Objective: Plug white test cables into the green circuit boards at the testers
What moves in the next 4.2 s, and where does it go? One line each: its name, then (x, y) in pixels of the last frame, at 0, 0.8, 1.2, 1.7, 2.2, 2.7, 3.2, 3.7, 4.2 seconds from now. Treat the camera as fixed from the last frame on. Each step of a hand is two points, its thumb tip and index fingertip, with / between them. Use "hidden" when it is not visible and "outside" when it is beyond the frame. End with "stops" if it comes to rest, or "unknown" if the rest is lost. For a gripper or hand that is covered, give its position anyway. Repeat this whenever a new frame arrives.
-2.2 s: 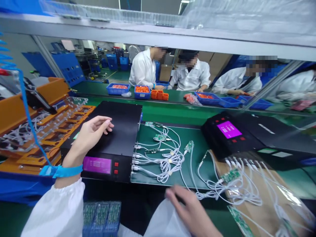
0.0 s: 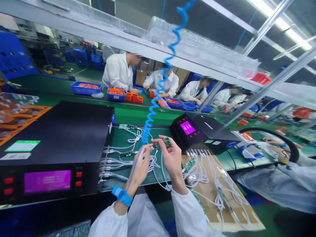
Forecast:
green circuit board: (162, 143) (155, 138) (153, 131) (158, 114) hidden hidden hidden hidden hidden
green circuit board: (127, 154) (127, 154) (127, 154) (127, 154) (134, 151) (142, 142) (143, 146) (142, 147) (148, 139)
white test cable: (151, 158) (152, 149) (151, 143) (148, 160) (142, 166) (141, 160) (133, 156) (135, 154) (144, 153)
left hand: (148, 147)/(150, 149) (153, 145)/(157, 147) (151, 139)/(156, 140) (152, 153)/(156, 157) (141, 165)/(145, 164) (141, 157)/(142, 156) (126, 146)/(127, 150) (131, 150)/(134, 161) (145, 146)/(148, 149)
right hand: (160, 138)/(158, 136) (154, 127)/(155, 126) (152, 121)/(153, 120) (157, 108)/(157, 108) (130, 155)/(129, 153) (137, 146)/(136, 146) (138, 147)/(137, 147) (136, 145)/(137, 148) (141, 134)/(149, 142)

